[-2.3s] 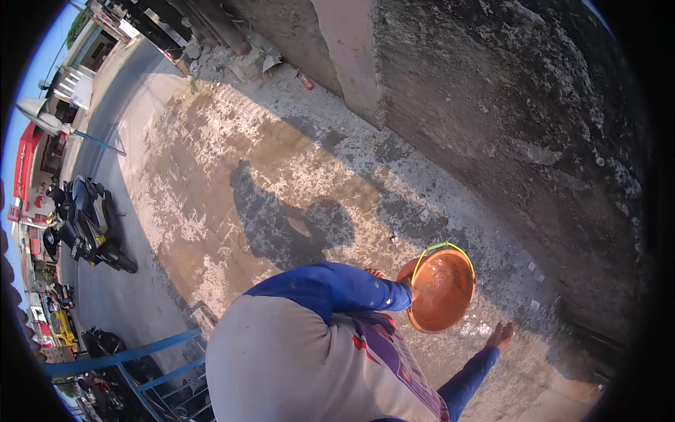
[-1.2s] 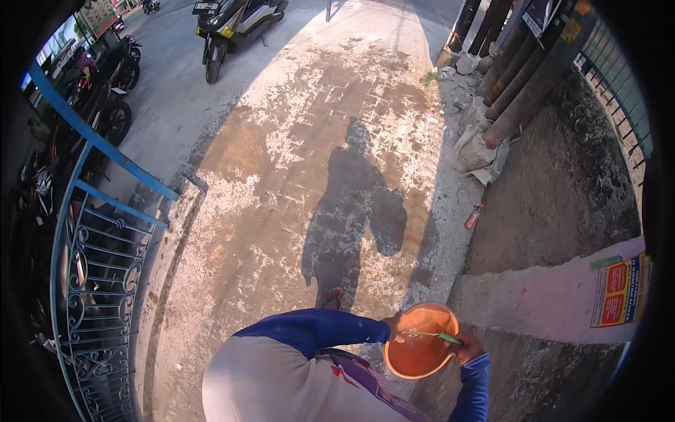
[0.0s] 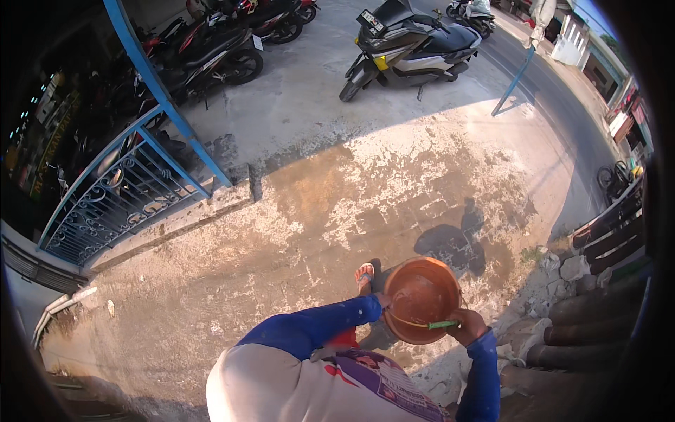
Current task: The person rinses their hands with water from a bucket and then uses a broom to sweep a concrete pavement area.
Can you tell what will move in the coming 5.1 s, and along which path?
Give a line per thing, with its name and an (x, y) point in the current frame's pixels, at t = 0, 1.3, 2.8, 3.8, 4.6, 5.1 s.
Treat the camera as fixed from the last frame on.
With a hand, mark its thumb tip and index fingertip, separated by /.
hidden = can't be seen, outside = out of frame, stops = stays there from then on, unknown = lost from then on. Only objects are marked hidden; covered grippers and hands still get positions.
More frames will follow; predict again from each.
orange plastic bucket: (422, 301) (400, 150) (432, 115) (471, 114) (484, 110) (489, 111)
left hand: (392, 301)/(392, 304) (394, 177)/(393, 180) (413, 128)/(412, 131) (454, 127)/(452, 130) (467, 121)/(467, 124) (469, 115)/(467, 117)
right hand: (452, 327)/(449, 319) (396, 157)/(392, 159) (459, 100)/(456, 101) (472, 115)/(472, 114) (501, 86)/(497, 86) (498, 99)/(495, 95)

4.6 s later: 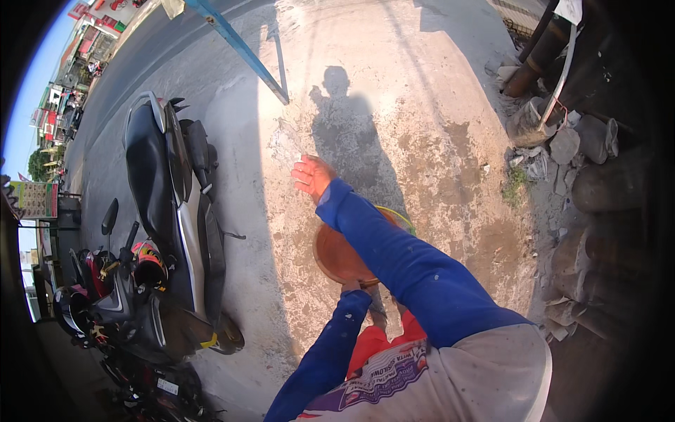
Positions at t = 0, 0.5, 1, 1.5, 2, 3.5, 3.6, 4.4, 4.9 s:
orange plastic bucket: (356, 248) (356, 225) (364, 208) (419, 182) (492, 129) (499, 122) stops
left hand: (359, 278)/(362, 274) (346, 257)/(347, 257) (342, 233)/(346, 234) (396, 196)/(399, 198) (480, 152)/(472, 142) (509, 135)/(502, 133) (520, 151)/(515, 150) unknown
right hand: (308, 160)/(303, 158) (332, 165)/(322, 169) (354, 175)/(345, 177) (495, 223)/(500, 226) (503, 270)/(499, 272) (450, 265)/(451, 269) (450, 276)/(447, 280) (483, 327)/(482, 323) (495, 318)/(495, 315)

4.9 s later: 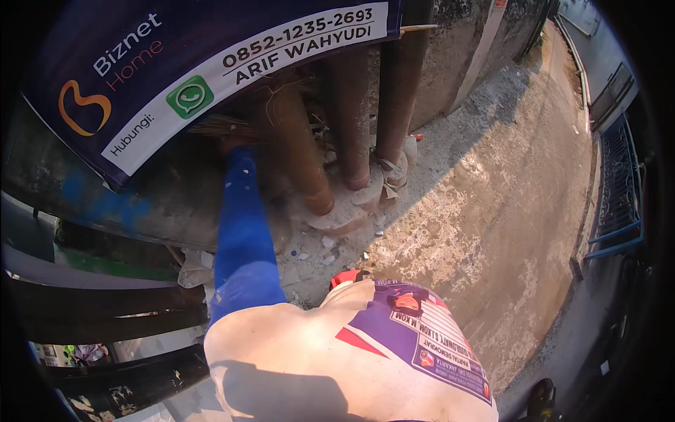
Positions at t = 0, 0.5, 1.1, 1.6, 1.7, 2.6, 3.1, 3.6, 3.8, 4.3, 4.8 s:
stick broom with wooden handle: (232, 130) (256, 155) (306, 225) (394, 346) (394, 377) outside outside outside outside outside outside
left hand: (229, 124)/(231, 126) (200, 118)/(194, 117) (237, 168)/(231, 173) (320, 233)/(314, 233) (349, 252)/(343, 251) (389, 411)/(389, 402) outside/(362, 416) outside/(319, 417) (277, 416)/(294, 411) (267, 405)/(283, 400) (265, 410)/(279, 403)
right hand: (464, 335)/(462, 336) (464, 346)/(462, 347) (444, 327)/(446, 330) (407, 360)/(425, 350) (402, 384)/(414, 377) outside outside outside outside outside outside

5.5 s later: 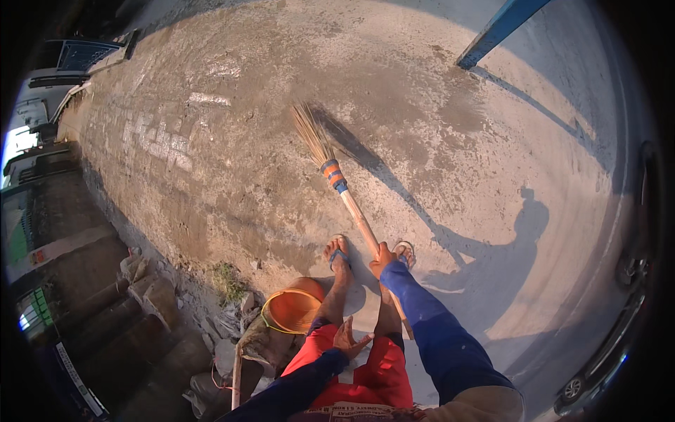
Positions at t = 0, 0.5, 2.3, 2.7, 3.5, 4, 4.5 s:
stick broom with wooden handle: (352, 208) (290, 231) (406, 114) (463, 98) (457, 103) (449, 105) (290, 178)
left hand: (368, 338)/(352, 320) (356, 326)/(354, 327) (329, 327)/(301, 321) unknown
right hand: (375, 262)/(384, 250) (319, 275)/(328, 260) (415, 144)/(426, 137) (473, 157)/(481, 146) (455, 159)/(465, 149) (443, 166)/(450, 162) (327, 225)/(336, 208)

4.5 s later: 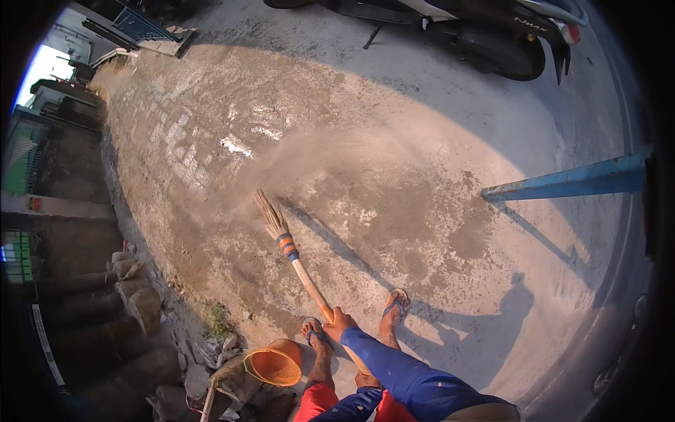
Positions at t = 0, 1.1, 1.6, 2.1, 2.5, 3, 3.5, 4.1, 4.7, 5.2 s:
stick broom with wooden handle: (304, 276) (302, 260) (283, 276) (234, 282) (182, 308) (216, 325) (251, 265) (223, 289) (340, 208) (321, 193)
left hand: (375, 365)/(370, 363) (333, 346)/(330, 348) (307, 367)/(307, 367) (260, 377)/(260, 376) (234, 364)/(234, 365) (256, 399)/(255, 401) (262, 340)/(264, 340) (248, 361)/(250, 362) (316, 319)/(310, 311) (373, 297)/(369, 297)
right hand: (325, 325)/(335, 312) (314, 294)/(326, 281) (286, 313)/(296, 303) (241, 325)/(248, 318) (206, 332)/(212, 320) (230, 358)/(238, 351) (256, 293)/(265, 285) (236, 319)/(246, 305) (319, 246)/(333, 246) (334, 247)/(345, 234)

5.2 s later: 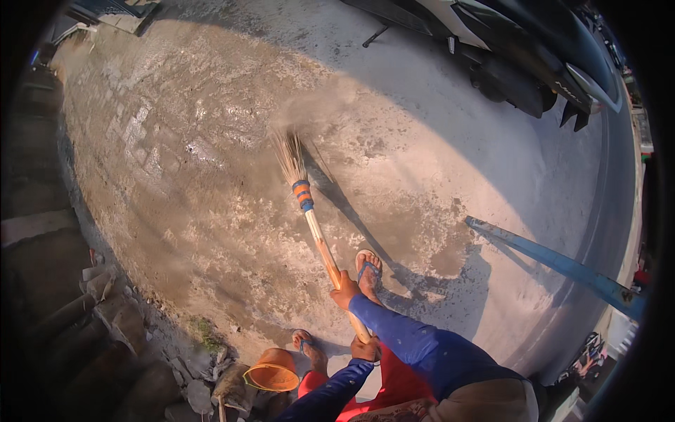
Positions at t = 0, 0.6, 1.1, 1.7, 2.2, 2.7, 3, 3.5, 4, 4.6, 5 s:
stick broom with wooden handle: (316, 231) (337, 184) (312, 146) (268, 206) (228, 192) (181, 188) (287, 110) (256, 90) (182, 158) (148, 190) (176, 174)
left hand: (377, 335)/(372, 334) (370, 283)/(367, 278) (338, 248)/(335, 247) (316, 308)/(314, 308) (283, 292)/(283, 290) (255, 281)/(256, 281) (303, 216)/(302, 218) (321, 183)/(319, 184) (266, 180)/(267, 181) (213, 199)/(217, 198) (214, 218)/(218, 220)
right hand: (335, 289)/(344, 274) (343, 233)/(353, 219) (315, 192)/(326, 182) (279, 257)/(288, 244) (240, 245)/(248, 232) (206, 240)/(211, 225) (284, 161)/(297, 153) (272, 140)/(278, 124) (219, 177)/(225, 162) (180, 204)/(182, 192) (192, 205)/(198, 190)

